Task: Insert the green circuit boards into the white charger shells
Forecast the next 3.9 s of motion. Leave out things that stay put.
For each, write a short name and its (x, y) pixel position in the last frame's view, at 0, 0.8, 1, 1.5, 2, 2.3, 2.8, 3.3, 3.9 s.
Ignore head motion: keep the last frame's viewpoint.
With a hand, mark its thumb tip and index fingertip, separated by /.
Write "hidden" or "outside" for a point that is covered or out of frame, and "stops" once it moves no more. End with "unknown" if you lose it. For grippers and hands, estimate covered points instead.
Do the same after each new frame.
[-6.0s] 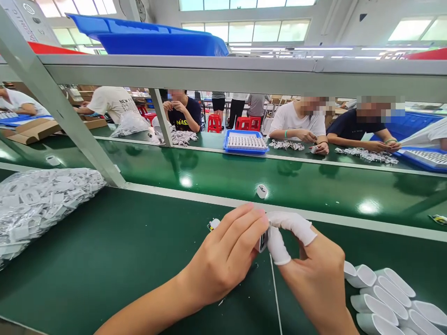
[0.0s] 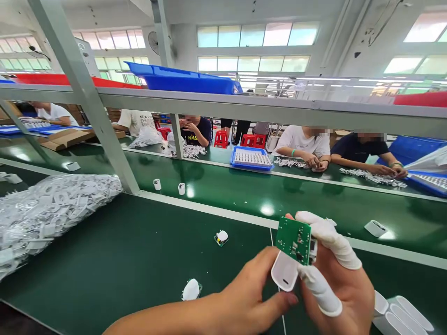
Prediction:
white charger shell: (285, 271) (262, 260) (261, 263) (256, 261) (259, 237) (260, 248) (247, 244) (249, 250) (253, 249)
green circuit board: (295, 240) (279, 291) (274, 287) (270, 279) (262, 240) (261, 250) (247, 245) (248, 251) (253, 251)
left hand: (304, 301)/(303, 269) (265, 270)/(276, 232) (267, 270)/(277, 233) (255, 265)/(276, 233) (258, 244)/(262, 216) (263, 250)/(269, 228) (260, 241)/(252, 227) (246, 245)/(250, 232) (241, 245)/(254, 235)
right hand: (300, 256)/(314, 230) (286, 319)/(281, 296) (266, 304)/(276, 288) (260, 301)/(270, 283) (249, 267)/(266, 218) (247, 275)/(253, 213) (243, 264)/(262, 225) (252, 258)/(251, 239) (250, 258)/(245, 238)

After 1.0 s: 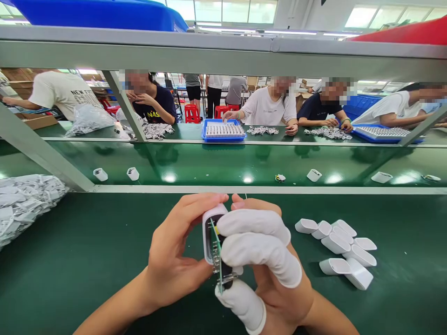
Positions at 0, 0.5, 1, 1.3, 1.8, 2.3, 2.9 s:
white charger shell: (214, 233) (212, 231) (217, 207) (219, 216) (205, 216) (206, 222) (212, 219)
green circuit board: (221, 254) (219, 248) (217, 209) (215, 219) (199, 219) (197, 225) (205, 222)
left hand: (225, 236)/(227, 198) (216, 233)/(227, 198) (222, 213)/(219, 184) (225, 217)/(224, 195) (221, 209)/(209, 198) (209, 217)/(205, 203) (205, 218)/(211, 205)
right hand: (216, 271)/(221, 256) (214, 268)/(212, 254) (206, 238)/(217, 185) (204, 246)/(211, 183) (203, 236)/(215, 193) (212, 228)/(199, 211) (209, 229)/(196, 211)

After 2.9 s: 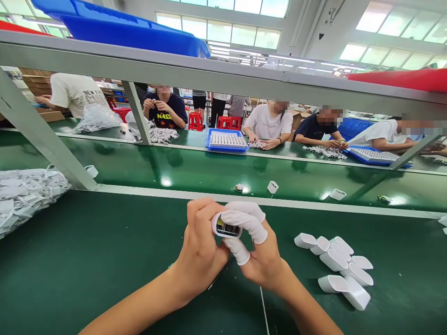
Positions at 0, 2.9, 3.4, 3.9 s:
white charger shell: (227, 225) hidden (213, 224) (194, 208)
green circuit board: (227, 227) hidden hidden (194, 209)

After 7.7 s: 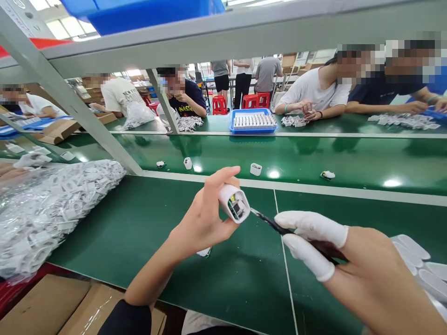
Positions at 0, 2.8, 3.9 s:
white charger shell: (235, 203) (277, 213) (254, 204)
green circuit board: (237, 207) (280, 213) (258, 211)
left hand: (237, 204)/(240, 168) (197, 211)/(199, 189) (246, 203)/(254, 188)
right hand: (291, 223)/(275, 221) (273, 218)/(278, 198) (253, 207)/(263, 187)

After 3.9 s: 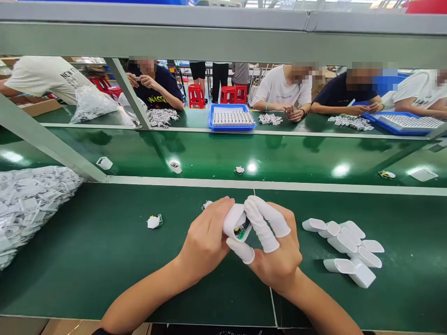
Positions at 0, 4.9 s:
white charger shell: (237, 222) (181, 182)
green circuit board: (240, 170) (245, 208)
left hand: (229, 219)/(236, 204) (222, 222)/(219, 182)
right hand: (236, 226)/(245, 207) (247, 220)/(244, 203)

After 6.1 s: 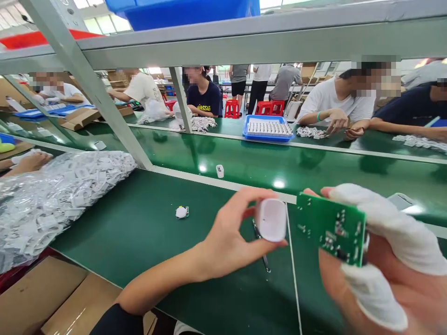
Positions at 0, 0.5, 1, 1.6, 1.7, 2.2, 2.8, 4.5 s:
white charger shell: (271, 220) (272, 234) (268, 235) (267, 214) (266, 214) (248, 222) (248, 226) (242, 211)
green circuit board: (332, 229) hidden hidden (269, 217) (267, 216) (250, 223) (248, 227) (242, 212)
left hand: (290, 251)/(280, 202) (279, 246)/(282, 211) (282, 250)/(283, 213) (269, 220)/(280, 200) (267, 217)/(279, 199) (272, 225)/(239, 205) (262, 220)/(241, 215) (243, 208)/(247, 202)

